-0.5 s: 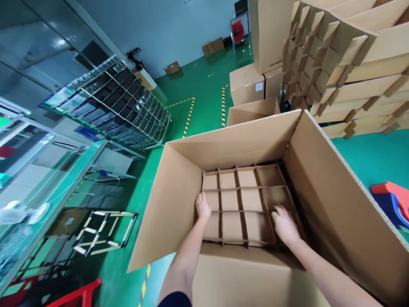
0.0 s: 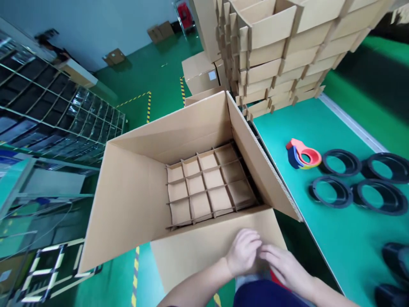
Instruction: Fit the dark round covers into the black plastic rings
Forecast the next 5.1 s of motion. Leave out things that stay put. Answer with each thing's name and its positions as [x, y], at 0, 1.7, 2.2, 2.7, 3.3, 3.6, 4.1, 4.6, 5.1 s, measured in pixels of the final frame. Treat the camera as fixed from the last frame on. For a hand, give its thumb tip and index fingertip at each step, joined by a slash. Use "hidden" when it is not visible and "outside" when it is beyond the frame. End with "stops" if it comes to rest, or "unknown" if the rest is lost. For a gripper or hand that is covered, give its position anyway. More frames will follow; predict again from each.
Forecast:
right hand: [272, 263]/[258, 261] outside unknown

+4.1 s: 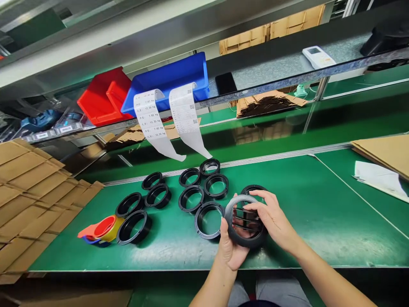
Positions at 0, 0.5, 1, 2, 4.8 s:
dark round louvered cover: [246, 221] [248, 213] [248, 214] [244, 192] hidden
left hand: [222, 217]/[237, 200] [222, 209]/[243, 200] [228, 211]/[252, 207] [244, 224]/[253, 237] unknown
right hand: [260, 208]/[246, 209] [269, 209]/[255, 205] [259, 246]/[250, 215] [243, 196]/[243, 178] [171, 294]/[159, 263]

